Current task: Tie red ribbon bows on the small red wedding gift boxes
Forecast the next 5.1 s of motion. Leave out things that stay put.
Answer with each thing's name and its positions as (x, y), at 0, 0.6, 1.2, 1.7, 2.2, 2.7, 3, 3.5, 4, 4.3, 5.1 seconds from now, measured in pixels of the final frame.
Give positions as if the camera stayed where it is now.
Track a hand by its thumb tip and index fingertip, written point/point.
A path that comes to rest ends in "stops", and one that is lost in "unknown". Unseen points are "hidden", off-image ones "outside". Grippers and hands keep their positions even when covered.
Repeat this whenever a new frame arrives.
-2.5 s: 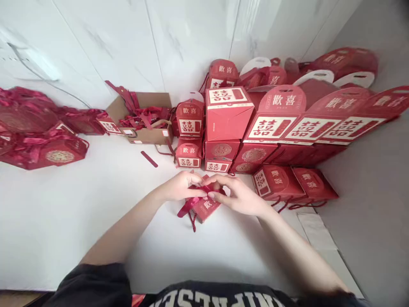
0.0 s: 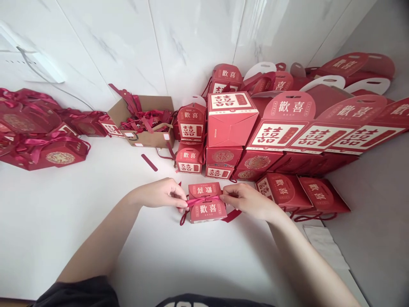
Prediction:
red satin ribbon: (205, 200) (209, 200) (208, 202) (199, 198) (201, 197) (198, 200) (197, 202) (204, 202) (208, 201) (202, 200) (204, 201)
left hand: (188, 205)/(186, 212) (209, 199)/(206, 204) (203, 206)/(207, 198) (205, 205)/(206, 200) (206, 202)/(197, 194) (204, 198)/(196, 197) (205, 198)/(199, 196) (203, 201)/(202, 202) (198, 200)/(203, 202) (196, 198)/(198, 203) (198, 200)/(193, 200)
right hand: (221, 196)/(233, 204) (219, 197)/(230, 206) (222, 201)/(223, 209) (206, 199)/(196, 195) (207, 193)/(207, 195) (206, 198)/(205, 201) (210, 205)/(205, 208) (210, 202)/(209, 201) (210, 204)/(209, 203) (207, 197)/(208, 200) (208, 200)/(205, 199)

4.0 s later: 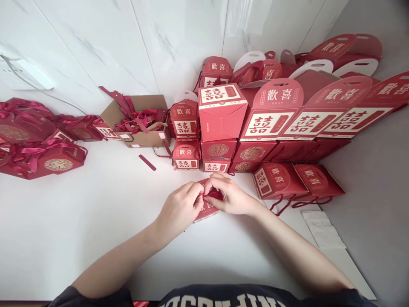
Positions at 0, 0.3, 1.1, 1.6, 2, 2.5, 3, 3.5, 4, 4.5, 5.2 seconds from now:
small red wedding gift box: (206, 201) (204, 199) (203, 200) (203, 200) (202, 199) (202, 199) (200, 199) (201, 199) (200, 198) (196, 200) (196, 198)
red satin ribbon: (206, 195) (201, 195) (202, 195) (203, 195) (201, 194) (200, 196) (199, 195) (199, 194) (198, 194) (196, 195) (200, 194)
left hand: (196, 196)/(201, 197) (194, 194)/(197, 198) (197, 196)/(192, 196) (196, 193)/(192, 199) (187, 193)/(183, 198) (186, 199)/(193, 203) (185, 189)/(186, 191) (180, 192)/(193, 195) (191, 188)/(189, 198) (197, 188)/(192, 202) (199, 200)/(197, 198)
right hand: (208, 198)/(207, 197) (204, 192)/(206, 194) (206, 194)/(203, 194) (211, 192)/(211, 195) (220, 192)/(221, 194) (216, 186)/(218, 189) (213, 199)/(219, 200) (213, 196)/(220, 200) (213, 195)/(218, 201) (207, 199)/(213, 202) (223, 193)/(229, 199)

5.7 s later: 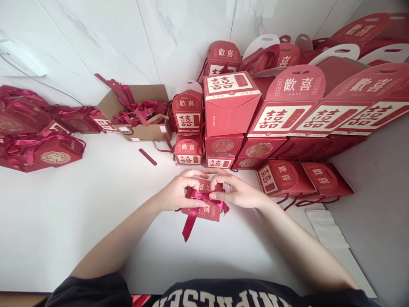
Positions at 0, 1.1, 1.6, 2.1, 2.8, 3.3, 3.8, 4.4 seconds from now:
left hand: (207, 206)/(199, 199) (194, 190)/(191, 198) (194, 192)/(187, 200) (190, 190)/(182, 198) (197, 191)/(184, 198) (199, 201)/(197, 194) (198, 211)/(194, 199) (198, 213)/(196, 199)
right hand: (211, 196)/(214, 197) (213, 193)/(216, 199) (215, 189)/(222, 198) (219, 187)/(226, 196) (218, 203)/(225, 206) (232, 214)/(234, 216) (214, 190)/(221, 192) (216, 189)/(225, 195)

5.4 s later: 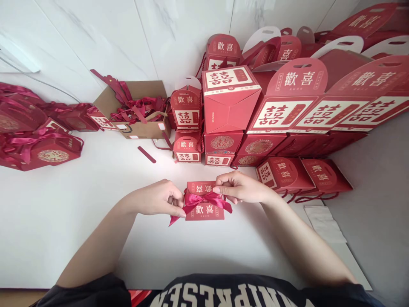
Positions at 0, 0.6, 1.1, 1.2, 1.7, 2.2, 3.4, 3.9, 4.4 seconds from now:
left hand: (186, 216)/(177, 220) (177, 223)/(176, 202) (190, 202)/(182, 209) (193, 195)/(181, 203) (196, 195)/(182, 201) (196, 190)/(180, 198) (200, 188)/(184, 194) (202, 202)/(194, 194) (200, 202)/(200, 188)
right hand: (214, 192)/(221, 198) (214, 184)/(210, 181) (186, 252)/(183, 247) (175, 248)/(175, 234) (176, 237)/(182, 230) (185, 232)/(182, 227) (213, 232)/(206, 233) (210, 184)/(210, 183) (213, 190)/(219, 197)

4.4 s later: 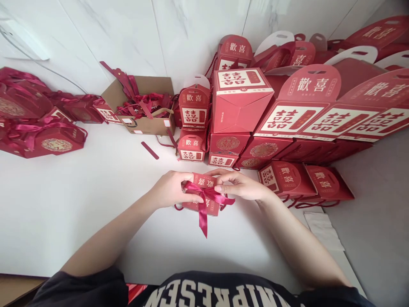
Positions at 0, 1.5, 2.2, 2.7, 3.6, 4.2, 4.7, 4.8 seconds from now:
left hand: (203, 200)/(202, 187) (196, 185)/(184, 191) (196, 184)/(185, 190) (203, 200)/(192, 192) (205, 205)/(201, 190) (204, 207)/(203, 190) (205, 207)/(199, 193) (205, 206)/(199, 193)
right hand: (216, 189)/(221, 196) (223, 205)/(227, 213) (227, 201)/(235, 208) (229, 199)/(236, 209) (218, 191)/(220, 193) (213, 182)/(223, 192) (214, 180)/(217, 191) (214, 180)/(216, 190)

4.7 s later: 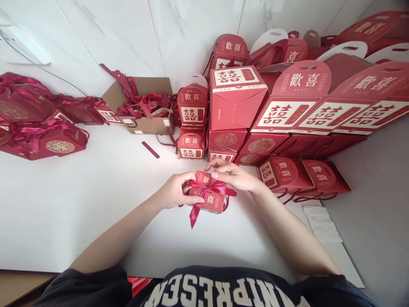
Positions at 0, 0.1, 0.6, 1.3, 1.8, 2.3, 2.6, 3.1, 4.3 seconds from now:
left hand: (204, 201)/(199, 189) (205, 201)/(199, 189) (204, 200)/(197, 189) (204, 199)/(193, 192) (203, 197)/(191, 192) (204, 196)/(191, 191) (204, 197)/(194, 192) (202, 193)/(192, 189) (190, 174)/(187, 174)
right hand: (213, 175)/(216, 187) (213, 175)/(215, 186) (213, 176)/(216, 186) (216, 179)/(226, 187) (216, 179)/(226, 187) (210, 189)/(209, 188) (208, 189)/(209, 189) (216, 179)/(213, 177) (232, 197)/(231, 194)

